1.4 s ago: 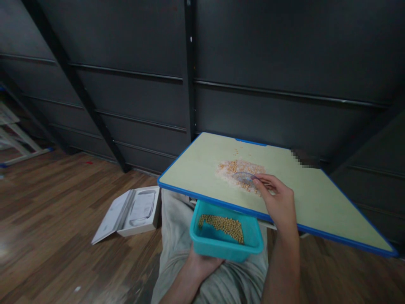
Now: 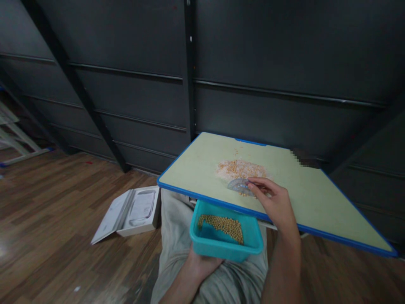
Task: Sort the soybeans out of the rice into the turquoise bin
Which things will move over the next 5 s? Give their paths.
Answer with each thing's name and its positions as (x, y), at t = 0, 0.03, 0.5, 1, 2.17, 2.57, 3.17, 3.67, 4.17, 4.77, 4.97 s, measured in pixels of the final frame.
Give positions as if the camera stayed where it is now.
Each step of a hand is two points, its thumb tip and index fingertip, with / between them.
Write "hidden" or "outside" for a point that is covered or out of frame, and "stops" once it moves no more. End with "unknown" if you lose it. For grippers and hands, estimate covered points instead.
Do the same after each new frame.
clear plastic protractor: (240, 186) (240, 186) (239, 189) (238, 193) (240, 186) (237, 194) (238, 195) (239, 188) (245, 181) (243, 183) (243, 184)
right hand: (248, 185)/(245, 183) (248, 185)/(245, 183) (248, 187)/(244, 185) (247, 190)/(243, 188) (247, 189)/(246, 184) (246, 191)/(245, 187) (246, 192)/(245, 192) (246, 188)/(246, 188) (252, 181)/(252, 181) (250, 183)/(249, 182) (249, 183)/(248, 182)

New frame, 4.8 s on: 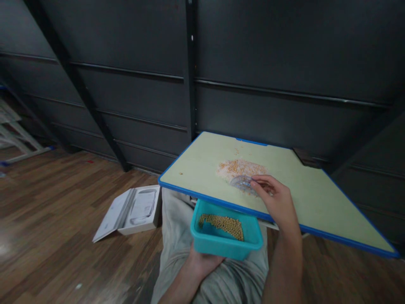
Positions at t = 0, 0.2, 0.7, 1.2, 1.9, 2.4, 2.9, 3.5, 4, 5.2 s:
clear plastic protractor: (244, 182) (243, 183) (242, 183) (241, 185) (237, 195) (240, 187) (240, 182) (245, 176) (244, 179) (242, 184)
left hand: (216, 219)/(225, 213) (216, 218)/(225, 212) (215, 223)/(222, 219) (213, 222)/(222, 217) (217, 223)/(224, 211) (214, 225)/(223, 214) (213, 225)/(223, 221) (212, 223)/(223, 218) (213, 224)/(223, 222) (214, 222)/(223, 218)
right hand: (250, 182)/(250, 181) (249, 182)/(249, 181) (249, 182)/(248, 182) (248, 184)/(247, 183) (244, 193)/(242, 192) (247, 185)/(245, 184) (248, 182)/(246, 184) (253, 178)/(251, 180) (253, 180)/(250, 180) (249, 182)/(247, 182)

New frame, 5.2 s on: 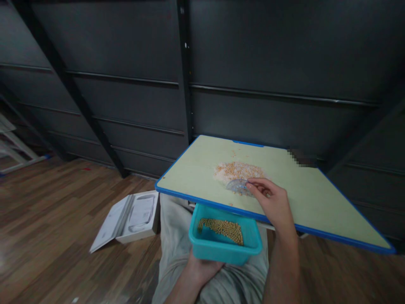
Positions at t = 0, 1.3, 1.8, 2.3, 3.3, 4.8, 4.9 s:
clear plastic protractor: (240, 186) (235, 198) (245, 181) (246, 181) (244, 184) stops
left hand: (214, 226)/(222, 221) (219, 224)/(226, 213) (216, 227)/(223, 221) (215, 225)/(223, 216) (214, 225)/(222, 221) stops
right hand: (247, 184)/(245, 184) (242, 194)/(239, 193) (254, 180)/(252, 178) (253, 180)/(252, 179) (250, 180)/(249, 180) stops

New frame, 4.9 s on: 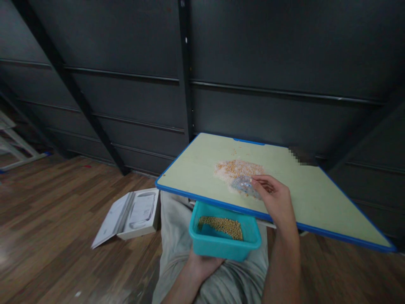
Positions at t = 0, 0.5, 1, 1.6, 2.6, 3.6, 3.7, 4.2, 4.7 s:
clear plastic protractor: (244, 184) (244, 184) (242, 185) (239, 188) (234, 196) (244, 181) stops
left hand: (216, 221)/(221, 219) (217, 220)/(223, 214) (217, 220)/(224, 215) (219, 223)/(223, 217) (221, 217)/(227, 209) (212, 224)/(223, 220) stops
right hand: (250, 180)/(250, 181) (250, 180)/(251, 181) (249, 181)/(249, 182) (247, 184)/(245, 185) (241, 193)/(239, 192) (251, 179)/(250, 180) stops

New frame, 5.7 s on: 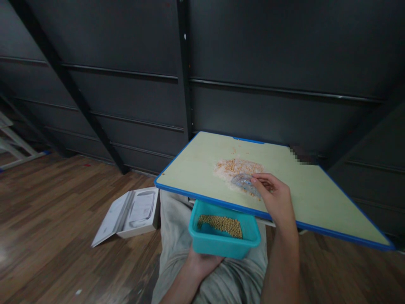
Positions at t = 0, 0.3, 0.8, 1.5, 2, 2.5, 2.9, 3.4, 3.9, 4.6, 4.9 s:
clear plastic protractor: (244, 182) (244, 182) (242, 184) (239, 187) (239, 189) (238, 191) (236, 195) (251, 181) (245, 185) (252, 192) (252, 193)
left hand: (212, 221)/(224, 219) (213, 222)/(224, 218) (215, 221)/(223, 218) (216, 219)/(224, 212) (219, 222)/(224, 214) (219, 217)/(225, 211) (219, 215)/(226, 210) (215, 219)/(222, 216) stops
right hand: (251, 178)/(251, 179) (250, 179)/(250, 179) (249, 180)/(248, 180) (247, 183)/(245, 182) (246, 185)/(243, 184) (245, 188)/(242, 188) (243, 192)/(241, 192) (258, 182)/(258, 181) (253, 185)/(254, 184) (260, 191)/(261, 191) (260, 193)/(263, 194)

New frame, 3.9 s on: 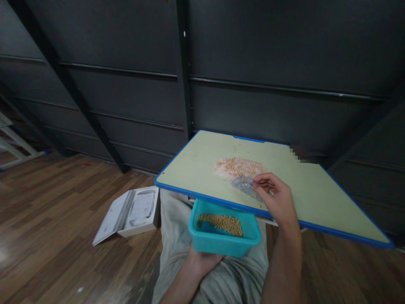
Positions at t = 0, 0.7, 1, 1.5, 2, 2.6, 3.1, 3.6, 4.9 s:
clear plastic protractor: (246, 184) (252, 191) (252, 193) (246, 189) (241, 187) (241, 182) (239, 183) (238, 177) (243, 176)
right hand: (253, 184)/(254, 184) (260, 191)/(261, 191) (260, 192)/(263, 193) (254, 190)/(256, 190) (251, 186)/(248, 185) (251, 184)/(248, 185) (249, 187)/(246, 188) (245, 182)/(245, 183) (249, 178)/(249, 179)

